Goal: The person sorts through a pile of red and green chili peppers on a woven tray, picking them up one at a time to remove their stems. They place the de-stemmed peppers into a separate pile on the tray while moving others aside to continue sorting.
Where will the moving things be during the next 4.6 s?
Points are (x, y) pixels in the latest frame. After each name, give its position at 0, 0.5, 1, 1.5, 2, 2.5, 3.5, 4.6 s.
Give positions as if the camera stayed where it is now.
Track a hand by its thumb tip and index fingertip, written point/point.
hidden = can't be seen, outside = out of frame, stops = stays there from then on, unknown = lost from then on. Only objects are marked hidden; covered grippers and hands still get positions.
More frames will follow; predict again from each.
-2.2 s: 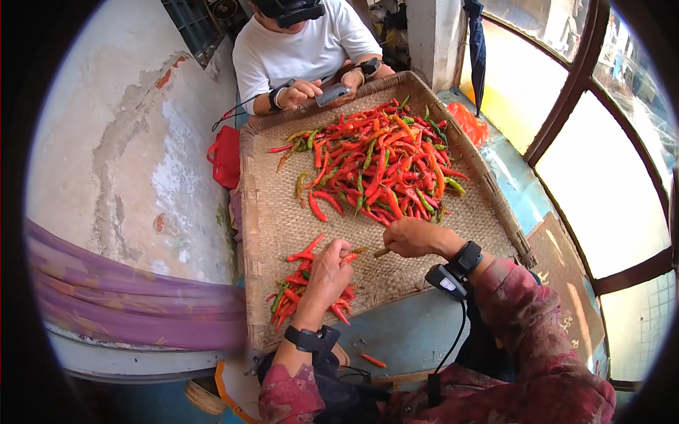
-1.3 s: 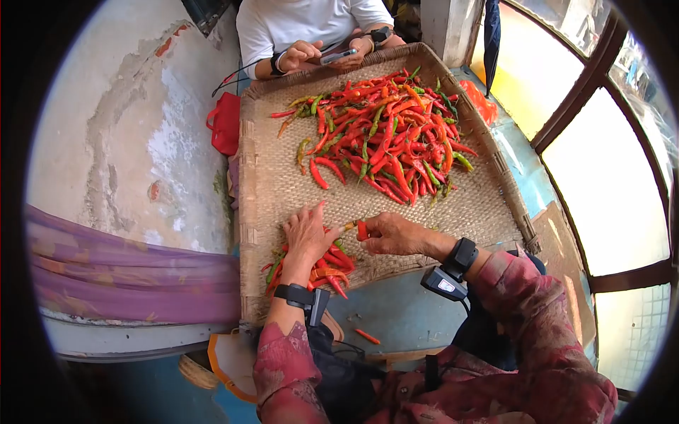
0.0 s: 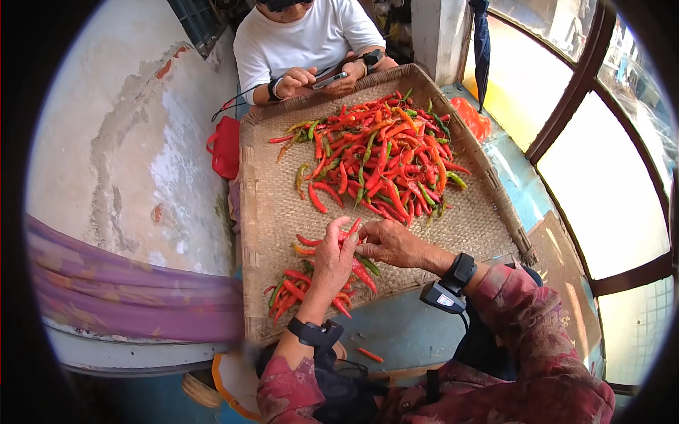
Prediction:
red chili pepper: (353, 229) (358, 220) (368, 213) hidden hidden hidden hidden hidden
red chili pepper: hidden (354, 239) (332, 236) (357, 245) (361, 248) (378, 247) hidden hidden
left hand: (355, 232)/(345, 217) (360, 243)/(344, 210) (329, 241)/(323, 223) (359, 247)/(359, 233) (365, 251)/(363, 238) (344, 257)/(346, 245) (349, 249)/(352, 242) (350, 246)/(343, 222)
right hand: (357, 251)/(357, 241) (375, 219)/(380, 211) (384, 219)/(380, 210) (364, 241)/(361, 230) (367, 238)/(370, 233) (386, 221)/(389, 225) (373, 273)/(378, 266) (382, 237)/(384, 234)

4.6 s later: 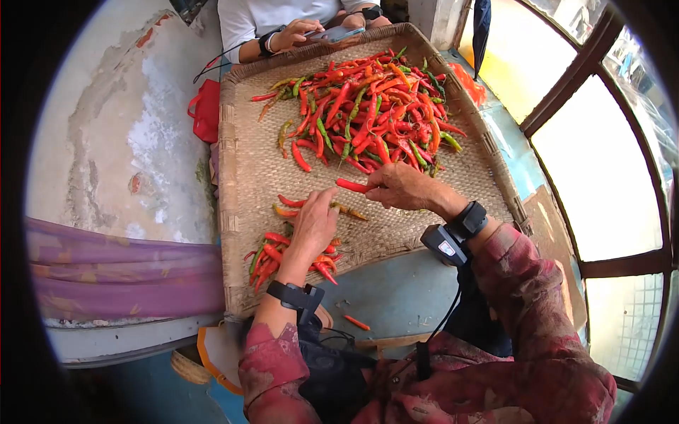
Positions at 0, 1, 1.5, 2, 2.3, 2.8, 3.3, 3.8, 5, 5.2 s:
brownish yellow chili pepper: (351, 212) hidden hidden (330, 218) (335, 220) (338, 218) (320, 213) hidden (339, 197) (342, 208)
red chili pepper: (353, 185) (340, 169) hidden hidden hidden hidden hidden hidden hidden hidden
slender red chili pepper: (291, 201) (311, 206) (307, 184) (319, 171) (330, 174) (342, 181) (326, 136) (309, 132) stops
orange-red chili with yellow tip: (284, 212) (301, 201) (307, 197) (321, 187) (325, 186) (326, 191) (309, 185) (330, 187) (315, 185) (315, 185)
left hand: (335, 206)/(328, 181) (295, 215)/(297, 207) (294, 205)/(294, 198) (332, 196)/(335, 187) (340, 197)/(341, 198) (338, 203)/(338, 206) (316, 193)/(312, 193) (339, 197)/(339, 198) (328, 206)/(328, 198) (325, 239)/(331, 228)
right hand: (370, 196)/(373, 193) (357, 173)/(353, 168) (357, 210)/(347, 196) (336, 207)/(336, 202) (344, 213)/(345, 203) (344, 207)/(352, 206) (351, 159)/(350, 147) (342, 213)/(339, 204) (345, 215)/(351, 213) (351, 221)/(354, 217)

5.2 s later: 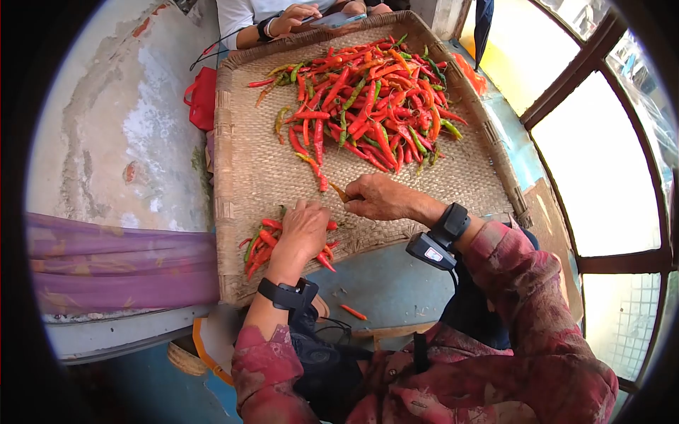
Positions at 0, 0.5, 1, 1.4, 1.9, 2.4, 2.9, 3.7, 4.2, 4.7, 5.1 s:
thin red chili pepper: (331, 225) (336, 201) (339, 200) (333, 219) hidden hidden hidden hidden hidden hidden hidden
dark green chili pepper: hidden hidden hidden hidden hidden (320, 187) (343, 200) hidden hidden hidden hidden
yellow-green chili pepper: hidden hidden hidden hidden hidden hidden (293, 216) (284, 180) (307, 180) (322, 149) (283, 117)
curved red chili pepper: hidden hidden hidden hidden hidden hidden hidden (290, 214) (290, 214) (290, 214) (300, 192)
left hand: (321, 226)/(327, 214) (324, 207)/(329, 200) (337, 213)/(332, 203) (296, 223)/(292, 207) (293, 208)/(294, 202) (327, 182)/(329, 185) (282, 201)/(276, 197) (285, 189)/(281, 182) (305, 179)/(299, 172) (299, 223)/(292, 211) (289, 213)/(290, 204)
right hand: (348, 208)/(352, 203) (351, 135)/(361, 114) (343, 208)/(344, 202) (360, 204)/(365, 202) (348, 163)/(346, 149) (332, 202)/(326, 176) (348, 208)/(350, 202) (332, 191)/(329, 178) (323, 201)/(321, 189) (328, 165)/(330, 161) (329, 189)/(322, 181)

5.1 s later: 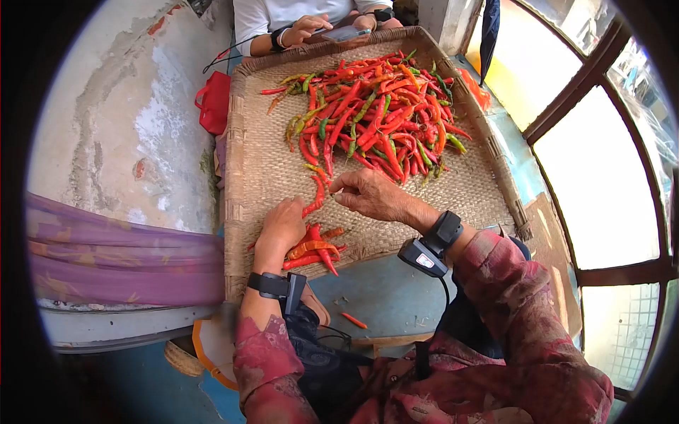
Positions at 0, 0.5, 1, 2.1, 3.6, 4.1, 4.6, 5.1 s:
curved red chili pepper: (316, 196) (307, 192) (319, 195) (369, 232) hidden hidden hidden hidden
long orange-red chili pepper: hidden hidden hidden (345, 200) (339, 162) hidden hidden hidden
small bunch of red chilies: hidden hidden hidden hidden (290, 185) (312, 187) (291, 184) (320, 195)
left hand: (297, 219)/(299, 210) (308, 204)/(309, 196) (323, 204)/(324, 193) (330, 205)/(331, 198) (304, 185)/(305, 188) (325, 193)/(328, 197) (304, 184)/(308, 188) (330, 193)/(331, 201)
right hand: (339, 197)/(333, 188) (337, 206)/(335, 195) (332, 213)/(332, 200) (369, 214)/(367, 211) (359, 147)/(357, 141) (348, 210)/(347, 206) (356, 143)/(362, 127) (336, 226)/(343, 221)

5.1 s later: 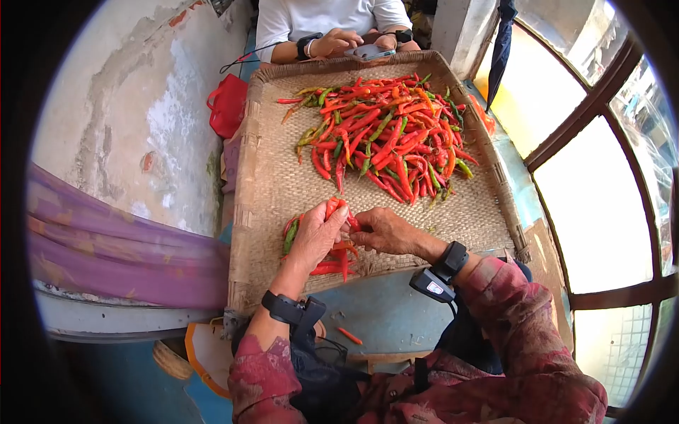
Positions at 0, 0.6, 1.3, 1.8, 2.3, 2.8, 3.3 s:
small bunch of red chilies: (335, 209) (331, 195) hidden hidden hidden hidden hidden
red chili pepper with stem: hidden hidden (362, 199) (360, 203) (367, 166) hidden hidden
pointed red chili pepper: hidden hidden hidden hidden (301, 192) (323, 201) (353, 117)
small orange chili pepper: hidden hidden hidden hidden (305, 183) (335, 196) (307, 195)
left hand: (347, 208)/(345, 216) (332, 196)/(339, 201) (337, 276)/(341, 226) (332, 250)/(342, 234) (312, 197)/(312, 198) (342, 212)/(343, 218) (315, 199)/(317, 197)
right hand: (349, 240)/(355, 236) (361, 204)/(357, 192) (361, 219)/(367, 216) (362, 224)/(366, 220) (373, 180)/(370, 175) (345, 223)/(348, 213) (378, 159)/(382, 143)

